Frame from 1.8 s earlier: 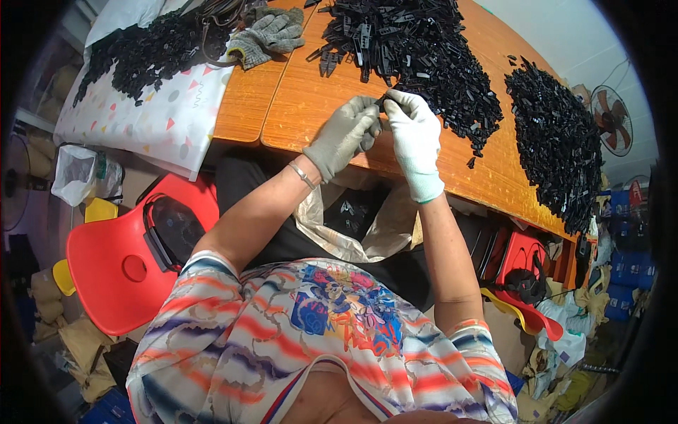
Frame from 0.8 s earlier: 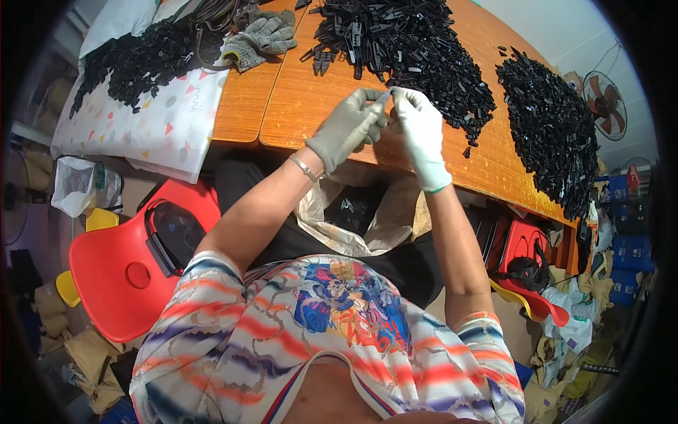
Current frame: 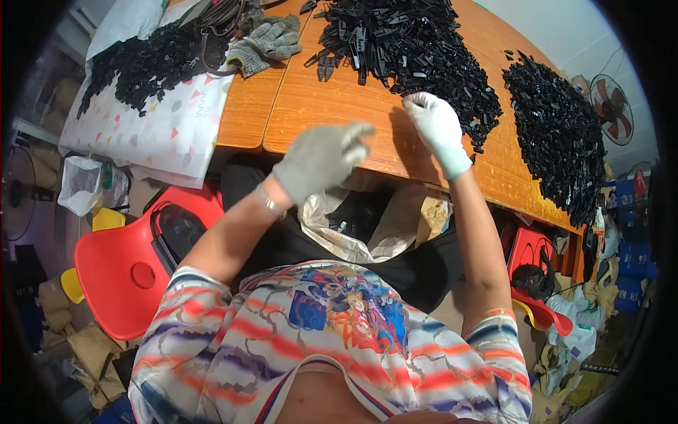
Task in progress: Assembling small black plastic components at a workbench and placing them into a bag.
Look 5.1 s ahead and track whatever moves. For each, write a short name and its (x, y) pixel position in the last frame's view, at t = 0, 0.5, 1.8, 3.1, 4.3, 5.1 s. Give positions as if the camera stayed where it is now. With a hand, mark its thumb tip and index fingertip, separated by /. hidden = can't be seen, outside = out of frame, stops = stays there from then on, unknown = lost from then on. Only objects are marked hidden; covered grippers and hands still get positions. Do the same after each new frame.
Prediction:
black plastic clip body: hidden hidden hidden (362, 91) (380, 93) (359, 177)
small black plastic insert: hidden (384, 90) (374, 106) (368, 86) (384, 90) hidden
left hand: (360, 147)/(367, 125) (366, 88)/(364, 83) (329, 85)/(326, 74) (360, 96)/(368, 95) (374, 97)/(380, 99) (358, 188)/(362, 165)
right hand: (404, 103)/(405, 106) (383, 98)/(388, 95) (376, 108)/(377, 106) (373, 90)/(373, 82) (390, 94)/(389, 94) (373, 169)/(373, 174)

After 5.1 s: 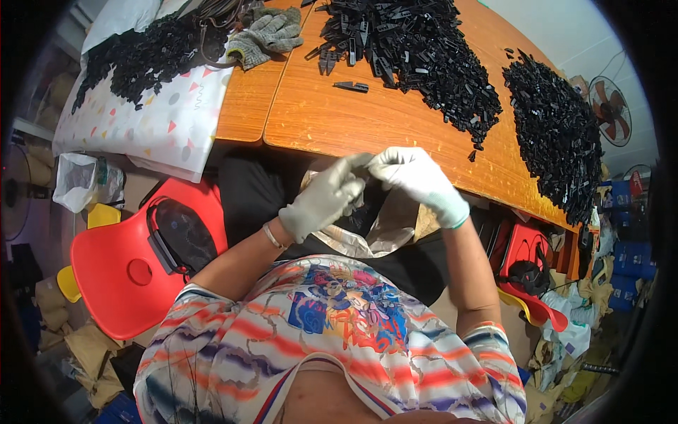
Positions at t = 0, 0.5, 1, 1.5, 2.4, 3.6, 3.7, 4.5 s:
black plastic clip body: (352, 86) (352, 86) (359, 95) (366, 103) (371, 88) (373, 93) (373, 92) (374, 102)
small black plastic insert: hidden hidden (403, 101) (397, 98) (385, 94) (380, 89) (380, 89) hidden
left hand: (360, 182)/(365, 160) (354, 88)/(353, 76) (352, 94)/(352, 83) (352, 92)/(372, 78) (365, 91)/(374, 92) (374, 93)/(378, 94) (374, 94)/(378, 94) (372, 92)/(378, 102)
right hand: (376, 164)/(375, 168) (392, 84)/(393, 82) (410, 94)/(410, 91) (397, 98)/(407, 103) (392, 96)/(386, 93) (385, 91)/(384, 82) (385, 91)/(385, 83) (380, 100)/(384, 104)

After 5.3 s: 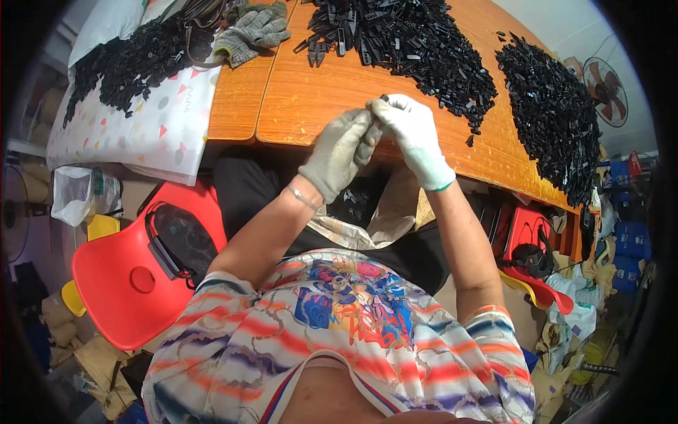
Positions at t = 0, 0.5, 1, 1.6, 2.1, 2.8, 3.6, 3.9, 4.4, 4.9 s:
black plastic clip body: hidden (310, 55) (322, 71) (337, 91) (335, 87) (357, 80) (354, 84) (358, 87) (360, 83) (371, 101)
small black plastic insert: hidden hidden hidden (389, 96) (394, 99) (366, 78) (363, 81) (364, 80) (367, 80) (377, 92)
small black plastic insert: hidden hidden (380, 89) (371, 99) (371, 99) (371, 99) hidden hidden hidden hidden
left hand: (364, 114)/(374, 123) (339, 164)/(344, 144) (304, 57)/(310, 55) (327, 84)/(330, 77) (332, 89)/(329, 77) (352, 88)/(362, 82) (351, 87)/(358, 87) (353, 87)/(358, 91) (360, 78)/(365, 88) (359, 100)/(365, 113)
right hand: (375, 104)/(371, 115) (394, 69)/(398, 68) (381, 96)/(387, 96) (384, 100)/(392, 102) (396, 101)/(395, 95) (372, 85)/(368, 82) (363, 86)/(366, 79) (361, 92)/(368, 91) (371, 82)/(374, 82) (383, 92)/(376, 98)

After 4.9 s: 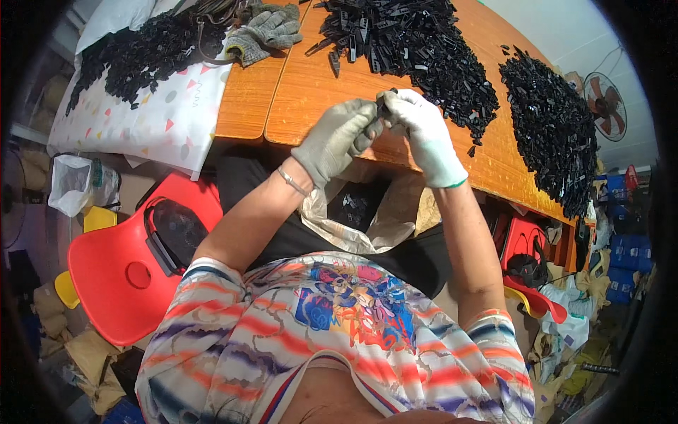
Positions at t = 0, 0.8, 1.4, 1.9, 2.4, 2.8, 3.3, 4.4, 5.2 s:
black plastic clip body: (334, 64) (334, 69) (342, 62) (360, 82) (364, 82) (364, 88) (374, 89) hidden hidden
small black plastic insert: hidden (376, 106) (380, 113) (367, 79) (369, 77) (367, 85) (375, 86) hidden hidden
left hand: (367, 105)/(373, 118) (327, 75)/(336, 66) (347, 64)/(346, 59) (352, 81)/(366, 85) (359, 84)/(367, 87) (361, 87)/(366, 94) (371, 85)/(375, 94) (344, 201)/(350, 187) (314, 73)/(317, 61)
right hand: (391, 99)/(384, 105) (378, 111)/(378, 103) (384, 114)/(384, 114) (377, 82)/(370, 82) (372, 80)/(370, 71) (368, 90)/(373, 87) (380, 89)/(379, 88) (467, 145)/(479, 141) (407, 118)/(408, 111)

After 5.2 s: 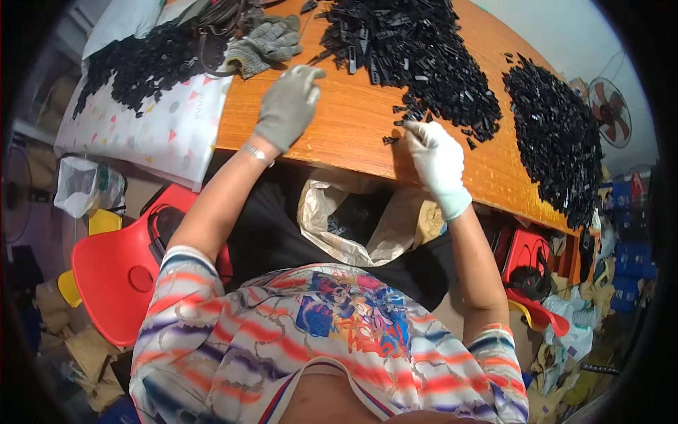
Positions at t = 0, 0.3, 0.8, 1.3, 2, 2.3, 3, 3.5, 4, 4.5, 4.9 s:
black plastic clip body: (319, 57) (323, 63) (331, 72) (337, 103) (363, 106) (361, 108) (370, 110) (376, 120) hidden hidden hidden
small black plastic insert: (390, 140) (392, 135) (396, 128) (395, 126) (369, 99) (366, 104) (377, 114) (385, 122) hidden hidden hidden
left hand: (317, 86)/(320, 73) (323, 59)/(316, 53) (324, 75)/(325, 66) (337, 92)/(348, 89) (360, 110)/(368, 116) (361, 111)/(367, 115) (370, 104)/(375, 116) (373, 119)/(379, 116) (355, 197)/(364, 183) (346, 88)/(355, 76) (344, 66)/(356, 62)
right hand: (409, 132)/(410, 125) (381, 131)/(393, 134) (396, 134)/(396, 126) (394, 130)/(395, 130) (375, 101)/(374, 93) (371, 106)/(373, 99) (375, 111)/(380, 111) (392, 129)/(382, 123) (386, 174)/(380, 179) (410, 124)/(410, 123) (399, 110)/(397, 107)

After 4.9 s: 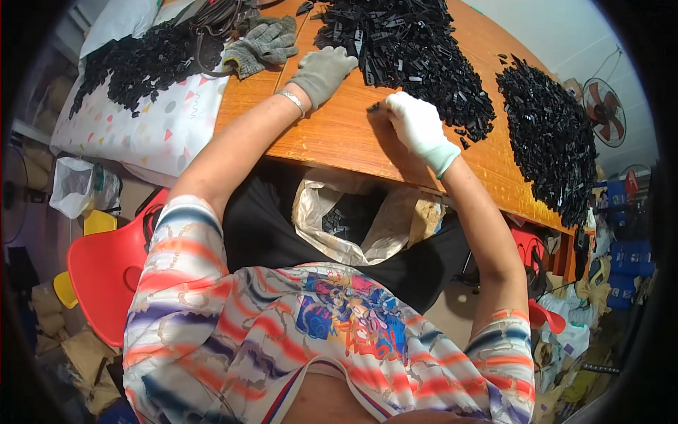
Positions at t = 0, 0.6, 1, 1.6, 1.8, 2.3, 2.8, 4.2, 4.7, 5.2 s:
black plastic clip body: hidden (346, 112) (351, 109) (353, 101) (352, 107) (349, 126) (363, 134) (362, 114) (358, 120) hidden
small black plastic insert: hidden (381, 108) (379, 107) (373, 103) (370, 105) (361, 109) (376, 101) (368, 110) (363, 119) hidden
left hand: (338, 67)/(350, 63) (337, 103)/(353, 94) (337, 100)/(347, 96) (352, 108)/(357, 99) (358, 97)/(363, 92) (348, 95)/(365, 103) (358, 109)/(377, 106) (357, 118)/(360, 111) (353, 123)/(360, 119) (345, 128)/(352, 136)
right hand: (393, 111)/(391, 108) (384, 111)/(384, 107) (386, 106)/(386, 101) (379, 99)/(371, 91) (368, 102)/(364, 100) (373, 109)/(370, 102) (382, 108)/(382, 102) (374, 115)/(378, 104) (362, 124)/(367, 112) (354, 136)/(359, 135)

